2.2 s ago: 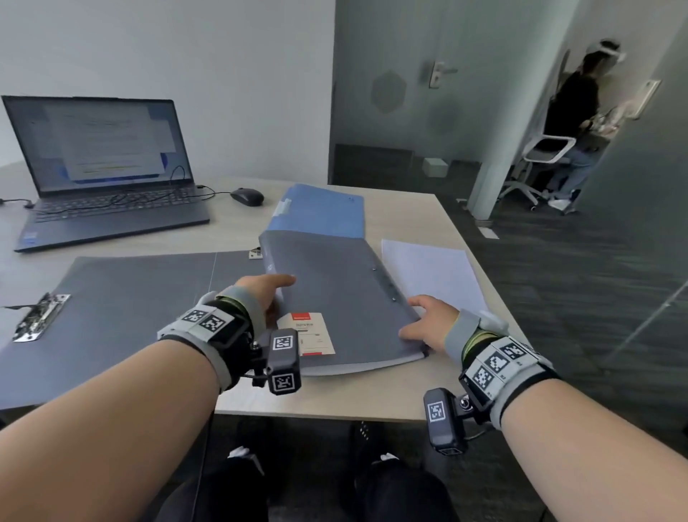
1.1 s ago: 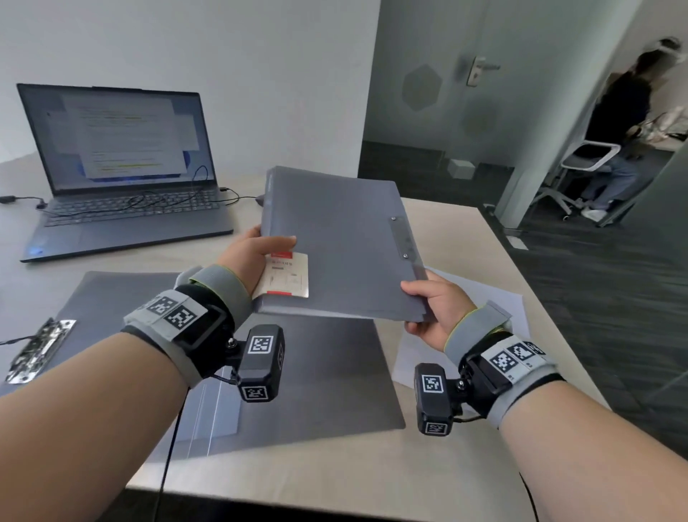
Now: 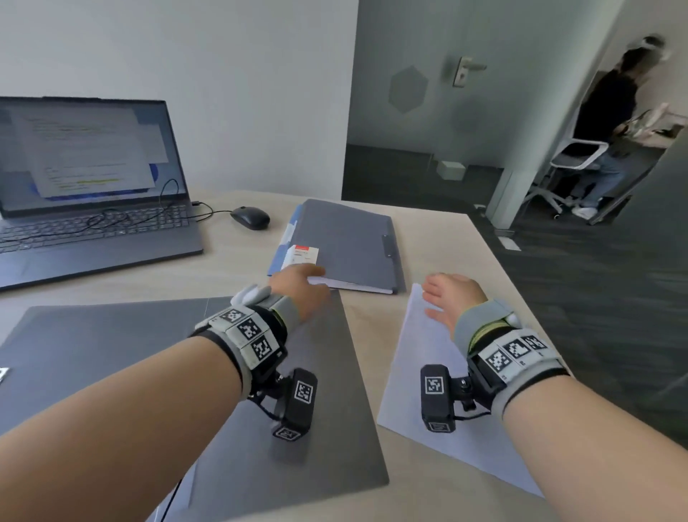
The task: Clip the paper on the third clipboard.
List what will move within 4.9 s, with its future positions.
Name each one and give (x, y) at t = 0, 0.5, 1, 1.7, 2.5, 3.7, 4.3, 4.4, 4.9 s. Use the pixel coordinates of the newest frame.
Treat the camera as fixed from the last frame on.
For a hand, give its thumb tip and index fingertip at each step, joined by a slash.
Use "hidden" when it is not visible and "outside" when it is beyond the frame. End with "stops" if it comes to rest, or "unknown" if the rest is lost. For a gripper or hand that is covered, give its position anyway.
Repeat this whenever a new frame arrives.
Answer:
white paper sheets: (446, 371) (446, 371) (477, 403) (469, 351) (455, 307) (297, 384) (288, 388) stops
left hand: (326, 286)/(328, 268) (436, 402)/(412, 367) (416, 407)/(418, 407) (405, 380)/(427, 374) (391, 360)/(405, 344) (203, 420)/(221, 378) (197, 399)/(206, 399) (196, 392)/(207, 384) (185, 401)/(199, 363)
right hand: (430, 286)/(424, 291) (542, 380)/(534, 381) (578, 405)/(561, 410) (556, 396)/(557, 369) (498, 386)/(497, 369) (359, 387)/(356, 377) (342, 378)/(343, 376) (351, 379)/(347, 375) (349, 375)/(351, 344)

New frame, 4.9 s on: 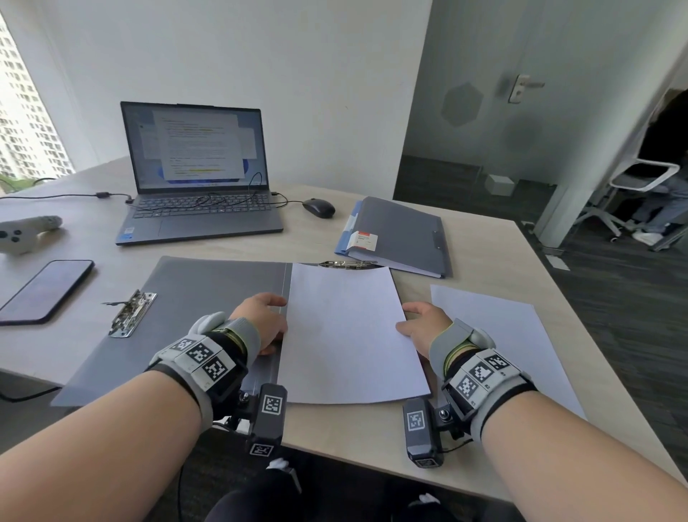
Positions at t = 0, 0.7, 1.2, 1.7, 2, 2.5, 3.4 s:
gray clipboard folder: (253, 288) (253, 288) (258, 295) (262, 310) (221, 298) stops
white paper sheets: (349, 334) (347, 328) (348, 328) (357, 360) stops
left hand: (280, 328)/(289, 305) (285, 316)/(292, 308) (296, 333)/(287, 303) (306, 353)/(298, 334) (304, 336)/(292, 345) (312, 314)/(299, 299) (343, 330)/(321, 302)
right hand: (402, 327)/(404, 307) (407, 313)/(405, 297) (405, 317)/(405, 309) (424, 334)/(428, 347) (406, 331)/(403, 325) (407, 303)/(402, 306) (379, 255)/(379, 247)

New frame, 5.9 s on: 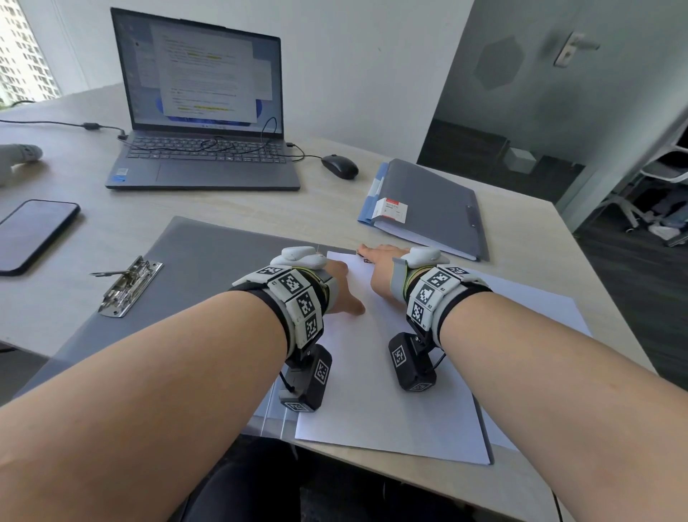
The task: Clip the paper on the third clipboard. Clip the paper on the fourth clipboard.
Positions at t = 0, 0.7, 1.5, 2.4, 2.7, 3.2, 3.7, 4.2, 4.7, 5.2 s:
gray clipboard folder: (220, 269) (220, 269) (220, 269) (220, 269) (220, 269) (220, 269) (220, 269) (220, 269) (287, 323) (509, 309)
white paper sheets: (371, 353) (399, 356) (647, 380) stops
white paper sheets: (532, 312) (532, 312) (532, 312) (618, 344) (594, 272) (523, 288) (421, 283) (356, 301) (395, 312) (411, 327)
left hand: (361, 305)/(338, 273) (366, 310)/(337, 274) (511, 356)/(488, 331) (567, 335)/(514, 294) (584, 284)/(561, 270) (523, 301)/(490, 283) (387, 245)/(378, 259) (168, 260)/(163, 237) (159, 280)/(157, 271) (299, 304)/(315, 286)
right hand: (376, 276)/(368, 250) (428, 281)/(418, 256) (666, 403)/(647, 376) outside (675, 359)/(673, 338) (580, 322)/(586, 320) (485, 290)/(476, 281) (395, 299)/(394, 298) (432, 310)/(439, 314) (455, 327)/(453, 328)

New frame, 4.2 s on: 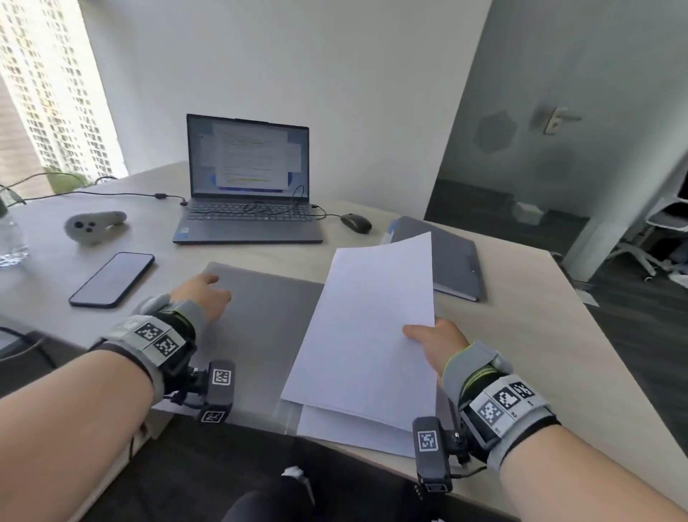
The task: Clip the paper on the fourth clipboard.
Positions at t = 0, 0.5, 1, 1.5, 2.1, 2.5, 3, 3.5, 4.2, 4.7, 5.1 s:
gray clipboard folder: (279, 339) (311, 354) (498, 336) (503, 354) stops
white paper sheets: (371, 334) (404, 343) (420, 357) (430, 367) (429, 366) (430, 366) (426, 371) stops
left hand: (223, 297)/(218, 279) (214, 313)/(211, 307) (323, 333)/(337, 319) (362, 327)/(359, 336) (360, 325)/(359, 333) (358, 324)/(359, 332) (360, 326)/(360, 332) (361, 332)/(361, 332) (362, 332)/(362, 332) (361, 337)/(361, 332) (405, 398)/(409, 386)
right hand: (402, 329)/(402, 328) (435, 339)/(442, 343) (454, 353)/(454, 355) (463, 363)/(465, 364) (464, 365)/(469, 366) (460, 363)/(469, 364) (480, 376)/(474, 371) (480, 376)/(475, 367) (487, 372)/(483, 373) stops

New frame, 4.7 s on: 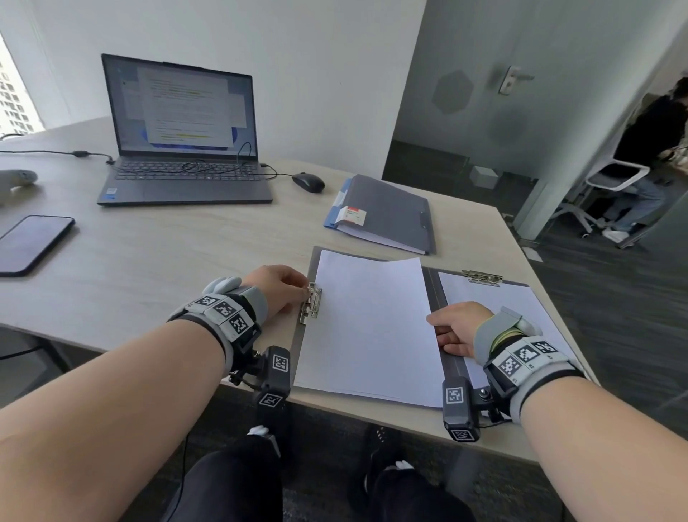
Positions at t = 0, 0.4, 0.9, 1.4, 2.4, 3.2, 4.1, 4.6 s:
left hand: (309, 291)/(308, 287) (347, 343)/(353, 333) (354, 390)/(358, 361) (353, 387)/(357, 367) (350, 375)/(347, 367) (302, 291)/(302, 297) (302, 315)/(303, 290) (317, 335)/(302, 290)

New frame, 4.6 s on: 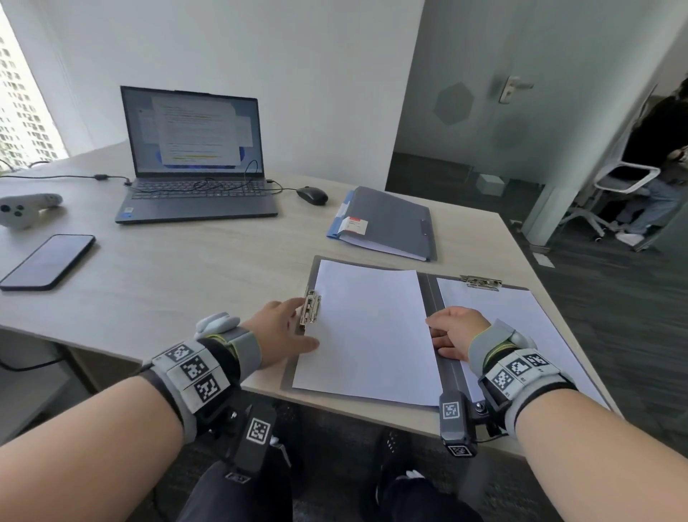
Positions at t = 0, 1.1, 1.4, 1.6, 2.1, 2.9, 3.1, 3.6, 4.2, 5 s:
gray clipboard folder: (434, 305) (389, 312) (475, 293) (509, 292) (474, 307) (444, 328) (442, 322) (419, 267) (398, 213) (385, 228)
left hand: (319, 339)/(304, 296) (378, 214)/(383, 222) (501, 285)/(479, 237) (551, 299)/(521, 247) (520, 320)/(497, 282) (418, 319)/(391, 293) (414, 321)/(408, 308) (393, 288)/(382, 246) (364, 219)/(359, 207) (348, 232)/(338, 219)
right hand: (428, 322)/(428, 323) (451, 264)/(428, 278) (615, 229)/(530, 236) (637, 250)/(552, 258) (570, 308)/(521, 297) (515, 377)/(539, 384) (514, 376)/(538, 383) (479, 318)/(478, 309) (431, 232)/(437, 239) (421, 252)/(430, 246)

